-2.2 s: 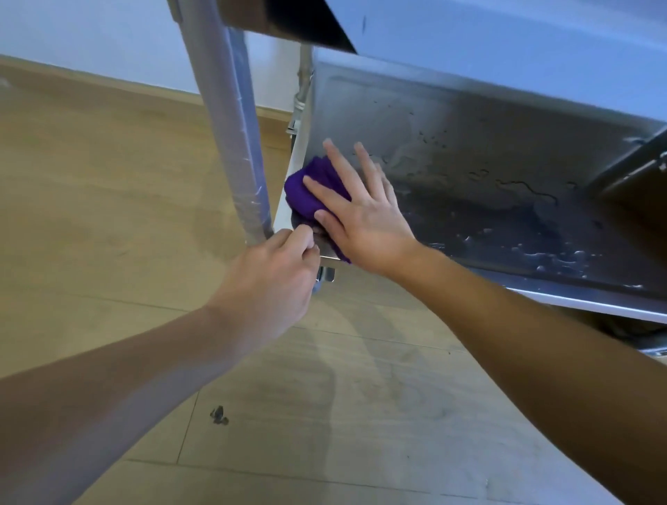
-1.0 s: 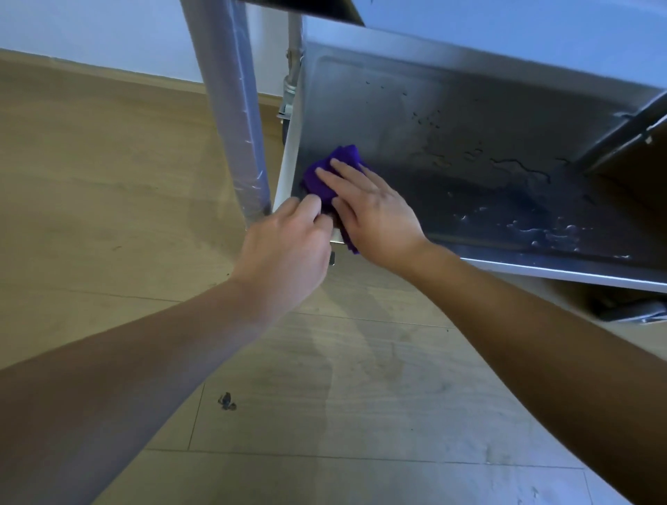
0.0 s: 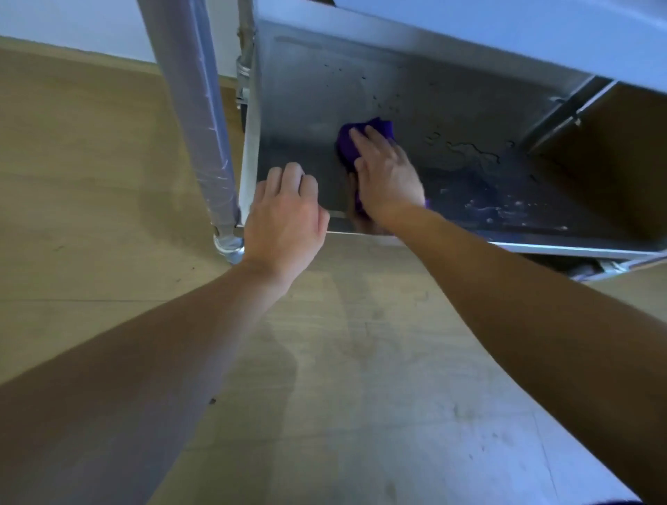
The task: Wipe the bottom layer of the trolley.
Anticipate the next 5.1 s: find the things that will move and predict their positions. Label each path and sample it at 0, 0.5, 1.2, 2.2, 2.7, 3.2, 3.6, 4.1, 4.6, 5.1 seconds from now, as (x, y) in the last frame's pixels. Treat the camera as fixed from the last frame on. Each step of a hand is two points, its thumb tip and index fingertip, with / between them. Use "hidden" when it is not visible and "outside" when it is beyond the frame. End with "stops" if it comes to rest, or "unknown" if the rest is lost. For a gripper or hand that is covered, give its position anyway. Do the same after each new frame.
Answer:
purple rag: (365, 148) (390, 135) (422, 154) (345, 102) (331, 80) (307, 71) (333, 52) (258, 98) (361, 165) (422, 180)
left hand: (312, 201)/(305, 195) (308, 203)/(306, 200) (301, 200)/(302, 201) (302, 184)/(293, 166) (307, 187)/(293, 169) (318, 194)/(305, 176) (316, 192)/(305, 180) (314, 193)/(304, 181) (310, 191)/(302, 186) (391, 208)/(392, 193)
right hand: (363, 160)/(357, 128) (388, 142)/(383, 115) (413, 161)/(415, 131) (355, 105)/(341, 82) (339, 85)/(328, 63) (318, 84)/(304, 60) (325, 65)/(326, 41) (273, 116)/(250, 90) (364, 183)/(354, 152) (427, 196)/(417, 168)

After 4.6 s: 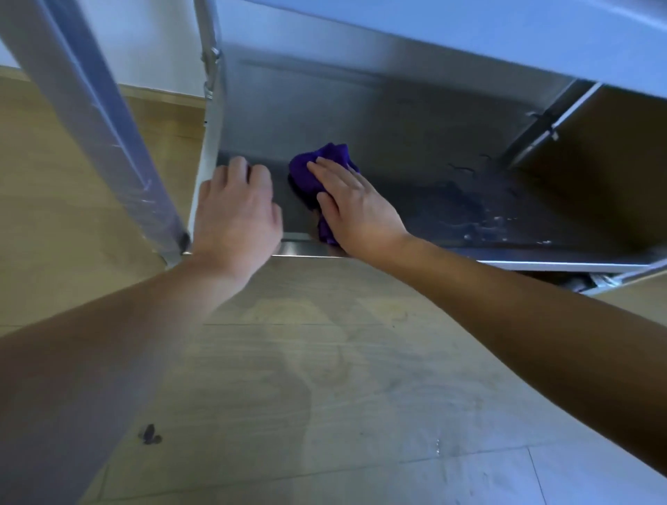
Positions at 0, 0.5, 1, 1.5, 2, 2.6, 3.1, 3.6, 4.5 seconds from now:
purple rag: (321, 175) (386, 190) (436, 187) (473, 188) (513, 188) (559, 194) (604, 210) (447, 157) (480, 197)
left hand: (264, 202)/(257, 196) (351, 218)/(353, 203) (400, 233)/(399, 226) (442, 235)/(435, 231) (462, 236)/(453, 232) (474, 233)/(469, 228) (413, 211)/(414, 204) (401, 216)/(404, 202) (371, 208)/(372, 198)
right hand: (323, 193)/(314, 162) (392, 206)/(382, 178) (444, 204)/(431, 175) (482, 204)/(470, 176) (520, 201)/(511, 174) (567, 205)/(559, 181) (607, 214)/(609, 194) (447, 168)/(445, 141) (484, 212)/(481, 183)

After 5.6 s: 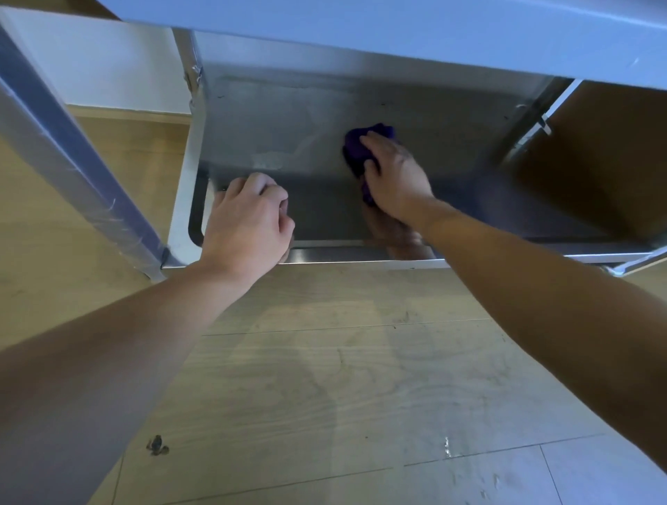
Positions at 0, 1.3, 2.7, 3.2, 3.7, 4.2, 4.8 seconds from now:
purple rag: (367, 149) (532, 152) (448, 141) (588, 193) (531, 191) (308, 200) (433, 187)
left hand: (281, 212)/(281, 210) (436, 207)/(431, 204) (441, 208)/(435, 200) (442, 207)/(441, 211) (349, 208)/(351, 202) (227, 218)/(227, 223) (257, 228)/(258, 231)
right hand: (371, 162)/(366, 138) (535, 159)/(533, 139) (450, 157)/(442, 132) (588, 202)/(588, 179) (529, 197)/(530, 175) (313, 227)/(300, 195) (422, 198)/(430, 171)

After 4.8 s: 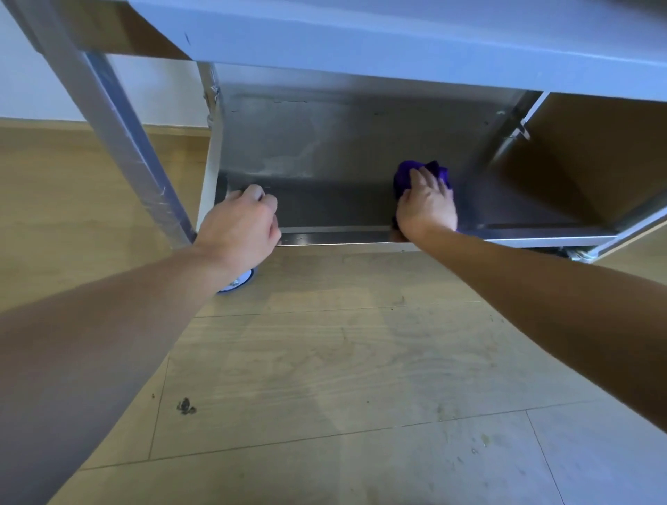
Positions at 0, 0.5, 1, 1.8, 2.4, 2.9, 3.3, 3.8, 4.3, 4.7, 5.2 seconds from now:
purple rag: (419, 181) (347, 159) (302, 167) (350, 119) (302, 100) (284, 106) (379, 112) (444, 127) (426, 115) (453, 129) (393, 113)
left hand: (271, 215)/(271, 219) (267, 219)/(269, 221) (290, 202)/(289, 205) (310, 178)/(307, 173) (307, 181)/(312, 173) (313, 180)/(312, 171) (347, 180)/(340, 182) (380, 187)/(375, 188) (382, 186)/(377, 181) (422, 192)/(415, 188) (435, 189)/(428, 180)
right hand: (409, 191)/(416, 168) (349, 171)/(342, 147) (313, 184)/(297, 162) (350, 126)/(348, 106) (302, 108)/(296, 89) (288, 110)/(280, 94) (380, 117)/(377, 102) (443, 134)/(442, 118) (429, 121)/(426, 106) (454, 136)/(452, 121) (396, 122)/(388, 106)

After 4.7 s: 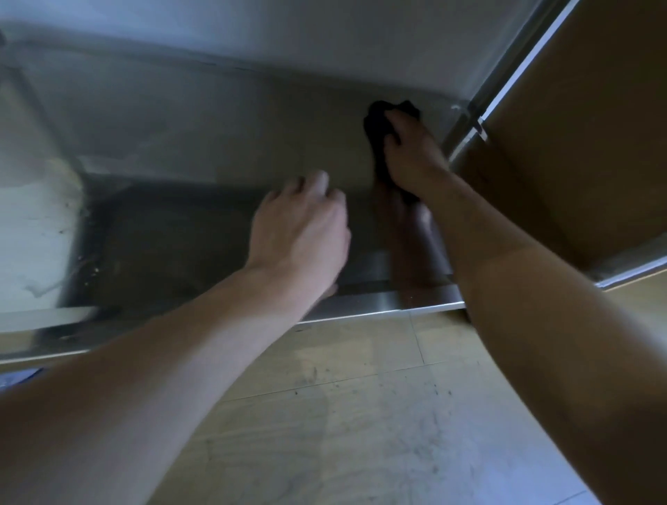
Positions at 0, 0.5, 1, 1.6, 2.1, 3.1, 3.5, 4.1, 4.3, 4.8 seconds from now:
purple rag: (390, 124) (303, 94) (456, 118) (457, 131) (533, 197) (165, 161) (182, 175) (39, 221) (158, 246) (440, 237)
left hand: (333, 223)/(324, 216) (353, 219)/(346, 202) (357, 220)/(350, 214) (351, 219)/(347, 211) (353, 224)/(349, 221) outside outside outside (54, 291)/(73, 264) (206, 305)/(215, 295)
right hand: (390, 135)/(389, 112) (307, 107)/(297, 84) (450, 130)/(455, 111) (459, 137)/(456, 117) (538, 204)/(537, 182) (158, 187)/(152, 145) (197, 200)/(184, 161) (60, 260)/(36, 209) (177, 280)/(155, 235) (425, 257)/(432, 222)

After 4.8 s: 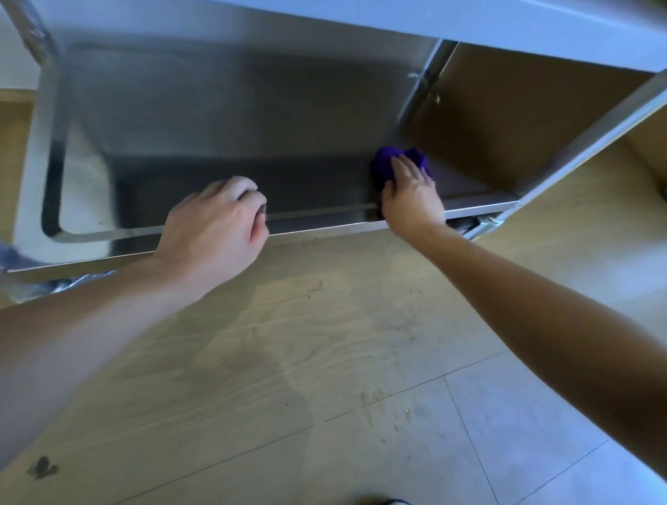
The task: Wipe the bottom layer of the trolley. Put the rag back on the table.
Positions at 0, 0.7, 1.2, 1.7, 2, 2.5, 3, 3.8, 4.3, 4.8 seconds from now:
purple rag: (399, 169) (476, 171) (341, 136) (104, 159) (187, 205) (216, 192) (218, 208) hidden hidden hidden
left hand: (256, 210)/(257, 209) (304, 211)/(297, 211) (267, 208)/(268, 207) (126, 257)/(141, 244) (144, 242)/(150, 244) (164, 198)/(163, 190) (153, 238)/(163, 231) unknown
right hand: (390, 183)/(394, 160) (477, 183)/(477, 162) (333, 150)/(334, 125) (125, 185)/(90, 152) (220, 222)/(159, 215) (217, 212)/(219, 153) (220, 225)/(241, 194) unknown

